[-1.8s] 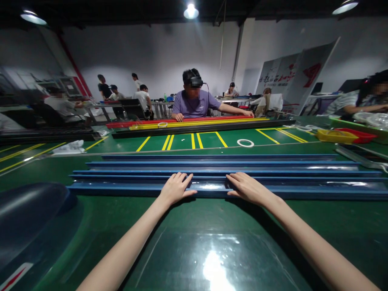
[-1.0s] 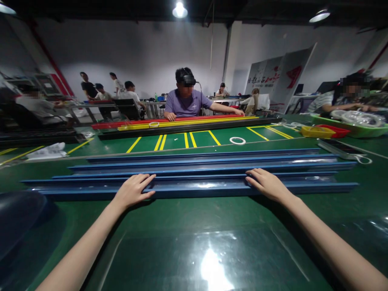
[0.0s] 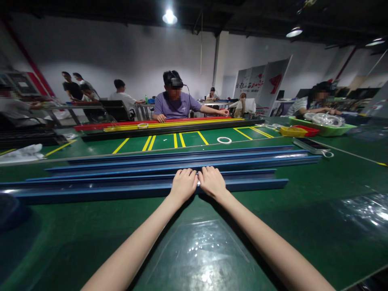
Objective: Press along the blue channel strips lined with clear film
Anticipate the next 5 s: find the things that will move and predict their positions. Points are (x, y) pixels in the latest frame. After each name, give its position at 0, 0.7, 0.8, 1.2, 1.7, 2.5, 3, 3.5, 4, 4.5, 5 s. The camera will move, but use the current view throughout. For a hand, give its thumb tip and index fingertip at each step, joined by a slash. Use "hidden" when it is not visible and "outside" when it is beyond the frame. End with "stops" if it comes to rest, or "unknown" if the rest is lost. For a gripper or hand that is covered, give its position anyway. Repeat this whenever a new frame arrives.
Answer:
long blue channel strip: (139, 187) (121, 190) (120, 191) (116, 191) (109, 191) (104, 191) (116, 192) (116, 192) (116, 192) (115, 192) (113, 191)
clear plastic film sheet: (195, 247) (195, 247) (195, 247) (195, 247) (195, 247) (196, 244) (199, 230) (199, 207) (184, 188) (176, 180) (174, 181)
left hand: (196, 176)/(195, 176) (165, 178)/(168, 175) (162, 178)/(165, 176) (160, 178)/(164, 175) (160, 178)/(163, 175) (160, 178)/(163, 175) (179, 180)/(181, 181) (187, 193)/(180, 200) (149, 186)/(138, 192) (127, 160)/(113, 165) (122, 161)/(109, 165)
right hand: (200, 172)/(203, 175) (217, 171)/(218, 174) (219, 172)/(219, 174) (212, 196)/(216, 197) (220, 233)/(222, 221) (220, 226)/(222, 221) (216, 207)/(217, 208) (225, 179)/(224, 181) (232, 170)/(235, 172) (223, 178)/(227, 174) (218, 194)/(216, 173)

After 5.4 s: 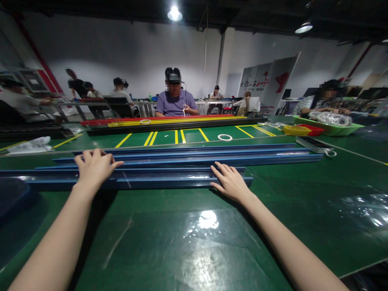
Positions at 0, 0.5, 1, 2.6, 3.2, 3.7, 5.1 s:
left hand: (123, 161)/(112, 163) (166, 169)/(165, 165) (170, 178)/(170, 167) (151, 169)/(149, 165) (167, 178)/(168, 168) unknown
right hand: (212, 184)/(211, 167) (211, 183)/(212, 172) (209, 184)/(210, 169) (215, 175)/(218, 170) (212, 178)/(213, 169) (219, 173)/(221, 172) (215, 176)/(217, 174)

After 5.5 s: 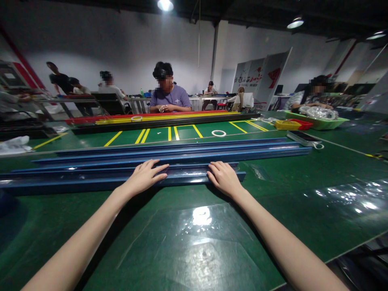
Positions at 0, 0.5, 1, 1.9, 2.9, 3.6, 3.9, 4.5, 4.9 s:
long blue channel strip: (109, 181) (110, 181) (113, 181) (122, 178) stops
left hand: (166, 175)/(167, 166) (150, 177)/(152, 166) (138, 175)/(140, 166) (180, 175)/(181, 165) (208, 177)/(207, 169) (210, 183)/(211, 172) (206, 180)/(209, 171) stops
right hand: (207, 173)/(208, 168) (207, 173)/(207, 167) (208, 172)/(208, 170) (206, 174)/(205, 169) (230, 150)/(230, 155) (241, 159)/(241, 166) (239, 164)/(241, 169) (239, 166)/(241, 170) (238, 168)/(240, 171)

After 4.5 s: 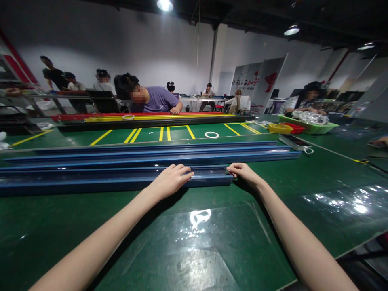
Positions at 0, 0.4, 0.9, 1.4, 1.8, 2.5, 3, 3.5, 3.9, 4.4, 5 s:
left hand: (190, 179)/(194, 175) (189, 181)/(195, 177) (189, 182)/(193, 178) (189, 182)/(193, 178) (189, 182)/(193, 178) (188, 183)/(190, 178) (190, 182)/(191, 179) (192, 183)/(188, 182) (192, 182)/(189, 182) (190, 183)/(189, 179) (190, 183)/(180, 181)

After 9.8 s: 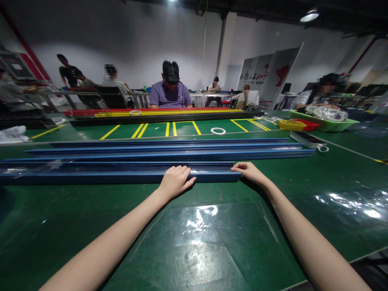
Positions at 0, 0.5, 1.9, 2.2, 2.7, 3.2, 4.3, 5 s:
long blue channel strip: (105, 173) (105, 173) (105, 173) (105, 173) (105, 173) (105, 173) (101, 173) (90, 174)
clear plastic film sheet: (169, 171) (169, 171) (168, 171) (168, 171) (168, 171) (168, 171) (167, 171) (160, 171)
right hand: (231, 169)/(234, 173) (231, 169)/(234, 173) (231, 169)/(233, 173) (231, 169)/(233, 173) (231, 169)/(233, 173) (231, 169)/(233, 173) (235, 165)/(234, 171) (199, 163)/(200, 164)

